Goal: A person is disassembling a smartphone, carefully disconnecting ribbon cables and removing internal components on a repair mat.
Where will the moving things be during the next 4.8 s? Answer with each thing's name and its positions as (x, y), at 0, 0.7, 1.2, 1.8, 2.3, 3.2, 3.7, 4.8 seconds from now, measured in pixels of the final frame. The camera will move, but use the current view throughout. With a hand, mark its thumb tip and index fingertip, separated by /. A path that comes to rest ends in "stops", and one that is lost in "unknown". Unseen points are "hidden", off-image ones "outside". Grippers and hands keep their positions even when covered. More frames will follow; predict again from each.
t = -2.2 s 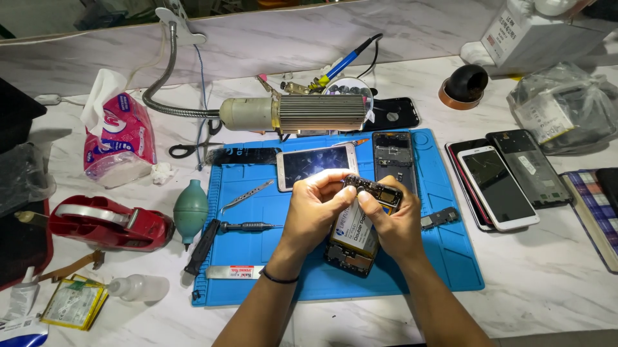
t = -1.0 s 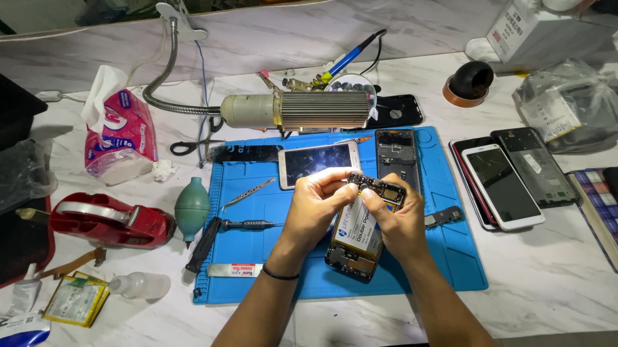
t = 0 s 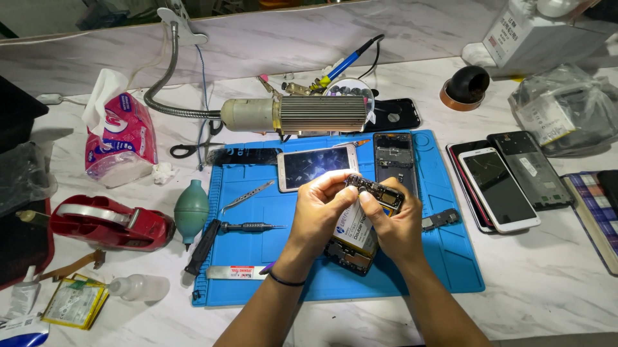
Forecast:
opened smartphone chassis: (361, 225) (364, 225) (369, 225) (367, 228) (369, 228) (375, 228) (369, 227) (371, 224)
white and blue labeled phone battery: (355, 227) (361, 224) (367, 225) (364, 227) (365, 228) (372, 228) (365, 226) (368, 223)
left hand: (362, 189)/(364, 173) (356, 187)/(352, 162) (363, 193)/(370, 185) (362, 199)/(366, 191) (362, 199)/(368, 190) (369, 200)/(371, 193) (362, 193)/(361, 179) (364, 191)/(365, 186)
right hand: (360, 195)/(363, 203) (362, 191)/(367, 202) (369, 186)/(369, 195) (362, 191)/(365, 201) (360, 191)/(366, 201) (362, 191)/(379, 188) (357, 193)/(375, 188) (368, 194)/(379, 190)

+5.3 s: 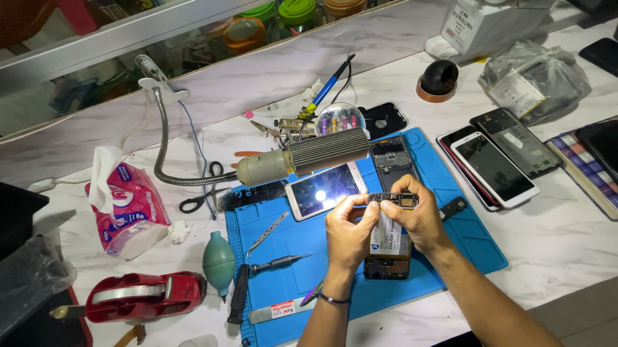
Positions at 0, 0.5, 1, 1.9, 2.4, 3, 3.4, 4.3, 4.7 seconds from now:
opened smartphone chassis: (390, 235) (391, 236) (386, 232) (385, 228) (386, 227) (401, 228) (401, 230) (387, 235) (384, 238)
white and blue labeled phone battery: (387, 234) (387, 236) (381, 265) (389, 266) (370, 284) (306, 252) (341, 234) (315, 240) (315, 240)
left hand: (376, 204)/(375, 201) (377, 207)/(377, 203) (372, 201)/(370, 197) (405, 279)/(362, 245) (384, 302)/(330, 262) (304, 280)/(297, 225) (331, 255)/(340, 211) (372, 199)/(366, 182) (372, 206)/(368, 191)
right hand: (377, 205)/(389, 200) (378, 205)/(392, 200) (377, 198)/(389, 195) (378, 190)/(391, 191) (383, 187)/(395, 188) (393, 190)/(404, 190) (391, 192)/(404, 192) (378, 198)/(390, 195) (376, 207)/(387, 202)

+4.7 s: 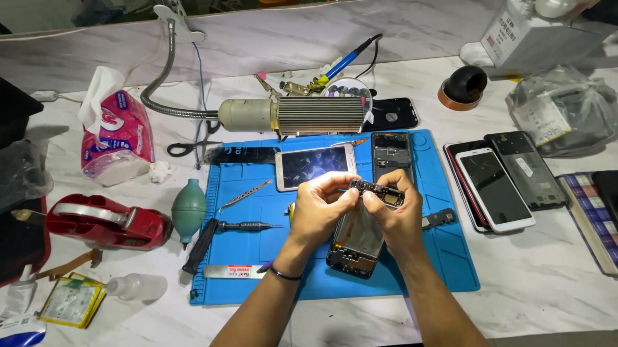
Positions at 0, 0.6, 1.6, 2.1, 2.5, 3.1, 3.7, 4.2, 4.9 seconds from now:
opened smartphone chassis: (363, 228) (361, 228) (363, 231) (362, 231) (360, 228) (360, 228) (361, 230) (394, 195) (357, 192)
left hand: (359, 193)/(359, 177) (360, 194)/(360, 181) (361, 197)/(356, 181) (356, 196)/(353, 181) (356, 193)/(352, 178) (357, 195)/(359, 181) (358, 197)/(359, 185) (390, 232)/(367, 158) (325, 211)/(356, 161)
right hand: (362, 194)/(376, 194) (361, 198)/(377, 195) (356, 198)/(372, 194) (354, 198)/(368, 193) (358, 198)/(371, 191) (357, 198)/(371, 191) (358, 198)/(371, 192) (407, 171)/(420, 173) (429, 160)/(379, 165)

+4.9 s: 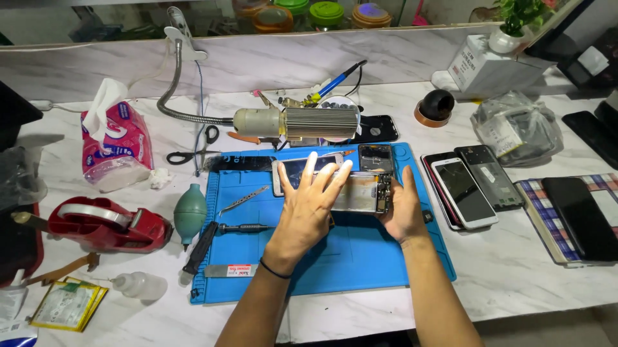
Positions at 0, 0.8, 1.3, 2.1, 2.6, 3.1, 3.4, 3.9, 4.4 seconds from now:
opened smartphone chassis: (350, 193) (396, 187) (536, 275) (536, 282) (401, 239) (387, 247) (389, 249) (385, 246) (384, 247)
small black speaker module: (428, 216) (428, 216) (428, 216) (426, 222) (331, 257) (359, 280) (373, 276) (388, 295) (389, 295)
left hand: (320, 211)/(349, 164) (313, 192)/(344, 155) (404, 228)/(394, 224) (412, 227)/(411, 218) (328, 259)/(324, 252) (362, 283)/(367, 273) (366, 284)/(374, 267) (379, 295)/(392, 282) (380, 302)/(392, 288)
right hand: (411, 164)/(367, 170) (428, 185)/(381, 186) (581, 303)/(516, 253) (579, 304)/(517, 257) (427, 245)/(390, 221) (412, 247)/(370, 232) (414, 251)/(374, 233) (416, 248)/(368, 236) (416, 250)/(367, 237)

